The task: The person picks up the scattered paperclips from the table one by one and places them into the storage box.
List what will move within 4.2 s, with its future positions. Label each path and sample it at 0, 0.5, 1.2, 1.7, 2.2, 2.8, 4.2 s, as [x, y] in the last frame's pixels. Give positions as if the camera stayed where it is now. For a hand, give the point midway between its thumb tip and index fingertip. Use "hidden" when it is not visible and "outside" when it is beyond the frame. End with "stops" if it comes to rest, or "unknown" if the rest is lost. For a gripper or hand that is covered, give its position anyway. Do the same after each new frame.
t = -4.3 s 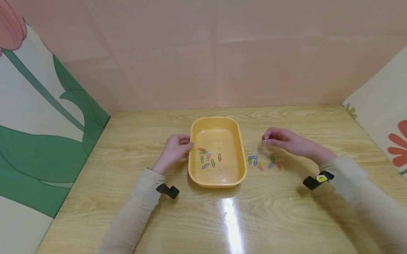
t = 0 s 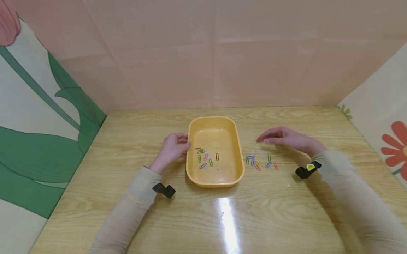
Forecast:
white paperclip: [252, 151] [252, 151] [252, 151] [252, 152] [252, 150] [249, 133] [203, 149]
right hand: [270, 141] [261, 149] [260, 153] [261, 152] [262, 148] [260, 131] [213, 143]

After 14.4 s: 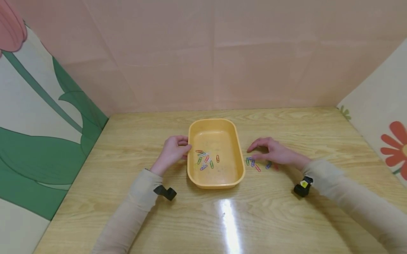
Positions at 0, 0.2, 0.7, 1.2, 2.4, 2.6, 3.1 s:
blue paperclip: [250, 158] [250, 158] [250, 157] [251, 157] [252, 157] [252, 155] [244, 134]

